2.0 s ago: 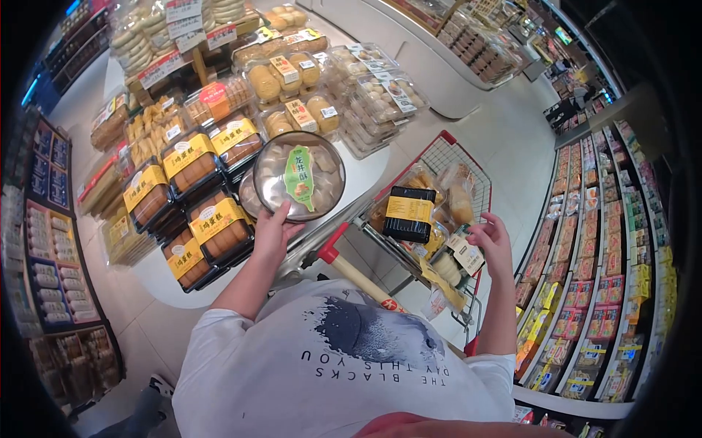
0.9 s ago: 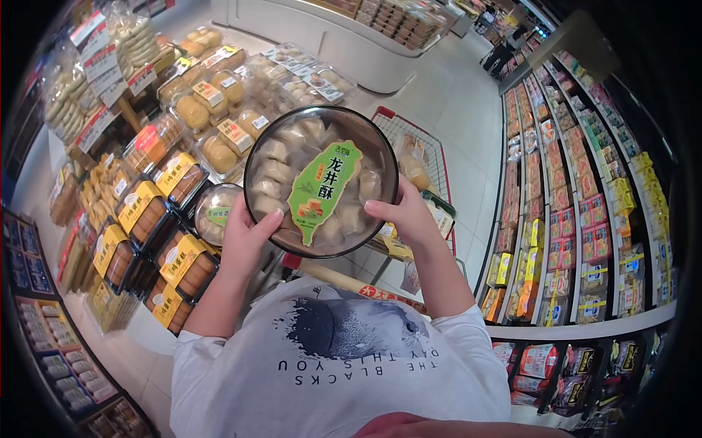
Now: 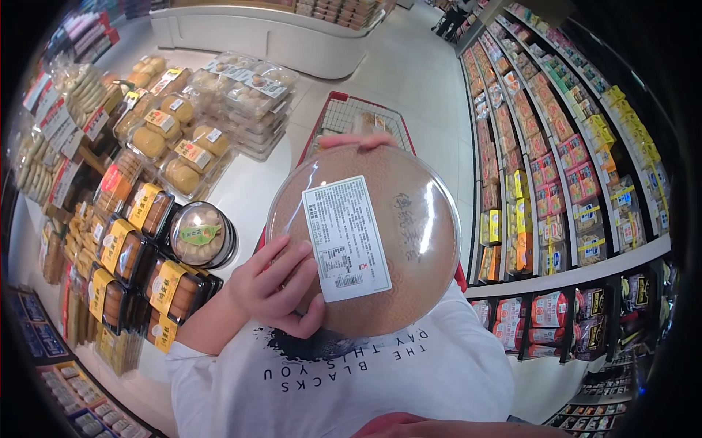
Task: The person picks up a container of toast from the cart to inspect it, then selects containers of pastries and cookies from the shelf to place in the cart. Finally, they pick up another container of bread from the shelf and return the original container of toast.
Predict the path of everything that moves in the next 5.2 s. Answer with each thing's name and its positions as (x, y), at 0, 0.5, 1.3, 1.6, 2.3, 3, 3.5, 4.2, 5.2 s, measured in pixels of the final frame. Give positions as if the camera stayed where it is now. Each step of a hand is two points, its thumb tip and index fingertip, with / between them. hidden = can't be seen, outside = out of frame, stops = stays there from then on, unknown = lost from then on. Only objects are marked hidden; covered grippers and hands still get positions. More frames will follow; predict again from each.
round pastry container with green label: (363, 239) (293, 171) (285, 188) (278, 194) (275, 208) (255, 180) (260, 187) (246, 215) (236, 224)
left hand: (314, 292)/(326, 302) (254, 202)/(237, 180) (258, 233)/(251, 203) (256, 243)/(244, 214) (257, 245)/(250, 223) (243, 223)/(230, 207) (236, 235)/(224, 219) (213, 237)/(205, 204) (208, 232)/(203, 212)
right hand: (393, 155)/(363, 145) (343, 175)/(343, 149) (332, 178)/(332, 152) (319, 181)/(320, 155) (307, 198)/(312, 177) (284, 205)/(296, 177) (288, 192)/(297, 172) (289, 202)/(288, 180) (266, 213)/(274, 185)

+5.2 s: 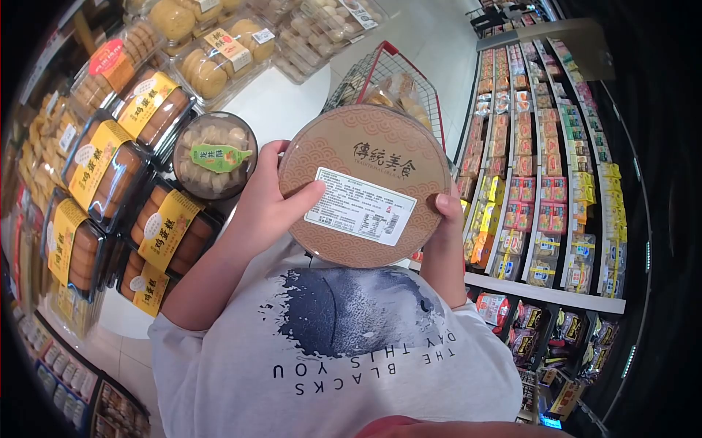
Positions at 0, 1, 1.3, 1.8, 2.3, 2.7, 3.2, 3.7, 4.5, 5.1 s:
round pastry container with green label: (364, 186) (370, 194) (370, 194) (368, 192) (370, 192) (413, 178) (454, 150) (447, 158) (443, 128) (445, 119)
shopping cart with red trim: (393, 88) (393, 88) (393, 88) (393, 88) (393, 88) (393, 88) (427, 144) (449, 147) (459, 154) (461, 154)
left hand: (317, 185)/(293, 146) (321, 197)/(297, 155) (322, 196)/(296, 154) (318, 196)/(295, 153) (322, 197)/(291, 156) (307, 175)/(294, 155) (330, 213)/(318, 193) (341, 217)/(327, 194) (332, 216)/(324, 195) (327, 215)/(323, 196)

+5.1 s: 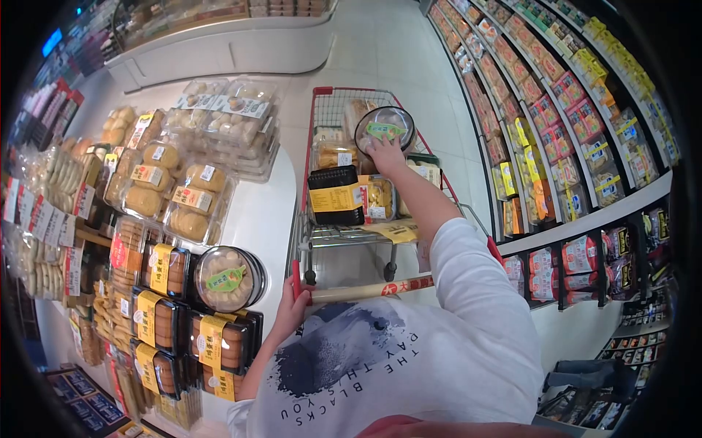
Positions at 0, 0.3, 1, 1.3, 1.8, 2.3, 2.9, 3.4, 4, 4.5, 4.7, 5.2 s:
round pastry container with green label: (384, 130) (385, 129) (332, 116) (331, 134) (338, 126) (338, 126) (338, 126) (338, 126) hidden hidden hidden hidden
shopping cart with red trim: (367, 181) (369, 179) (370, 171) (368, 168) (370, 175) (369, 172) (362, 132) (360, 107) (354, 91) (350, 92) stops
left hand: (306, 292)/(300, 277) (305, 292)/(298, 276) (304, 295)/(297, 274) (304, 296)/(295, 275) (304, 292)/(296, 275) (303, 279)/(297, 266) (312, 221)/(305, 213) (312, 170)/(304, 172) (190, 220)/(199, 218) (193, 218)/(199, 217) (197, 217)/(203, 218) (195, 209)/(198, 216)
right hand: (378, 158)/(370, 147) (378, 154)/(370, 141) (341, 129)/(344, 119) (343, 136)/(348, 129) (368, 164)/(364, 158) (406, 280)/(406, 267) (408, 214)/(409, 205) (418, 154)/(420, 149) (416, 121)/(415, 117) stops

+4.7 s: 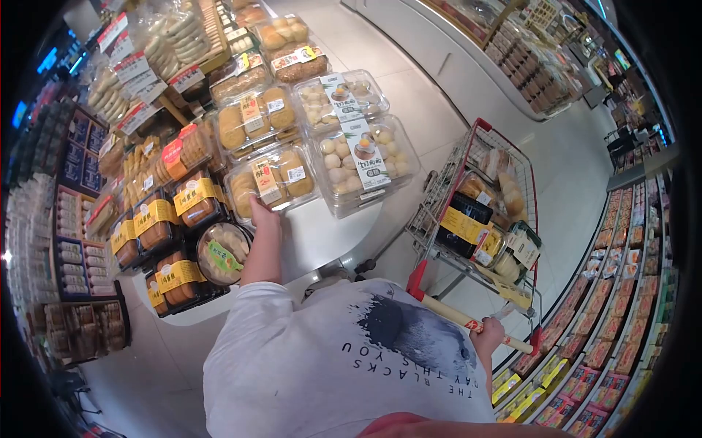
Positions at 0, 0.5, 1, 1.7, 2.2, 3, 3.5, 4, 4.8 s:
clear box of cookies with yellow label: (272, 180) (267, 181) (245, 182) (409, 208) (431, 216) (456, 236) (471, 238) (482, 236) (412, 226)
left hand: (254, 192)/(260, 195) (252, 192)/(251, 197) (218, 204)/(219, 208) (330, 227)/(338, 228) (306, 232)/(315, 208) (387, 278)/(350, 217) (389, 279)/(350, 219) (393, 277)/(360, 215) (403, 244)/(435, 239)
right hand: (477, 327)/(482, 324) (475, 333)/(481, 328) (518, 349)/(508, 319) (454, 234)/(450, 192) (473, 233)/(468, 201) (517, 207)/(490, 198) (531, 209)/(495, 199) (537, 212)/(512, 198) (499, 335)/(501, 314)

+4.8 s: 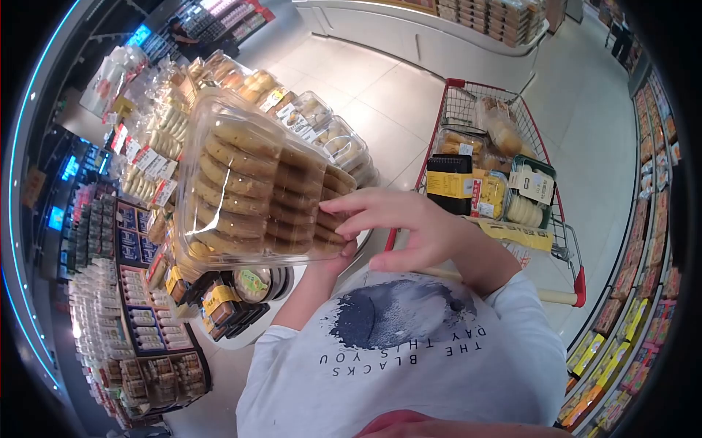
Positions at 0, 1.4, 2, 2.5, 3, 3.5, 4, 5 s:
clear box of cookies with yellow label: (263, 186) (457, 91) (458, 112) (484, 107) (364, 29) stops
shopping cart with red trim: (488, 175) (492, 180) (506, 173) (507, 172) (495, 149) (483, 109) (468, 79) (443, 47)
left hand: (304, 207)/(332, 195) (453, 93)/(424, 87) (458, 105)/(440, 109) (492, 126)/(480, 117) (438, 201)/(434, 179) (427, 154)/(423, 134) (441, 116)/(431, 104) (448, 79)/(432, 70)
right hand: (374, 262)/(345, 231) (540, 264)/(546, 267) (538, 266)/(544, 263) (537, 265)/(543, 266) (542, 234)/(546, 236) (532, 154)/(536, 160) (530, 104)/(533, 109) (498, 45)/(502, 50)

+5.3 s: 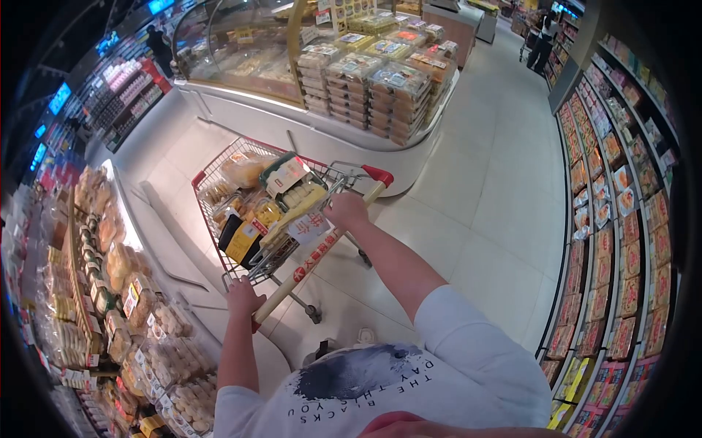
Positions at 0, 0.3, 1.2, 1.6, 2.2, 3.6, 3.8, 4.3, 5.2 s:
clear box of nut bread with green and white label: (399, 81) (399, 81) (399, 81) (399, 81) (399, 81) (360, 98) (357, 96) (358, 97) (389, 116)
shopping cart with red trim: (265, 206) (257, 195) (238, 159) (241, 152) (258, 136) stops
left hand: (261, 298)/(244, 283) (241, 276)/(236, 270) (215, 222)/(212, 218) (216, 212)/(212, 208) (273, 147)/(265, 132) (341, 98)/(337, 95) (337, 96)/(333, 93) (340, 91)/(326, 80) (353, 86)/(356, 74)
right hand: (327, 208)/(336, 208) (313, 196)/(322, 198) (281, 157)/(288, 160) (281, 150)/(286, 147) (420, 92)/(425, 100) (398, 89)/(405, 89) (395, 89)/(403, 89) (384, 88)/(386, 78) (411, 58)/(397, 50)

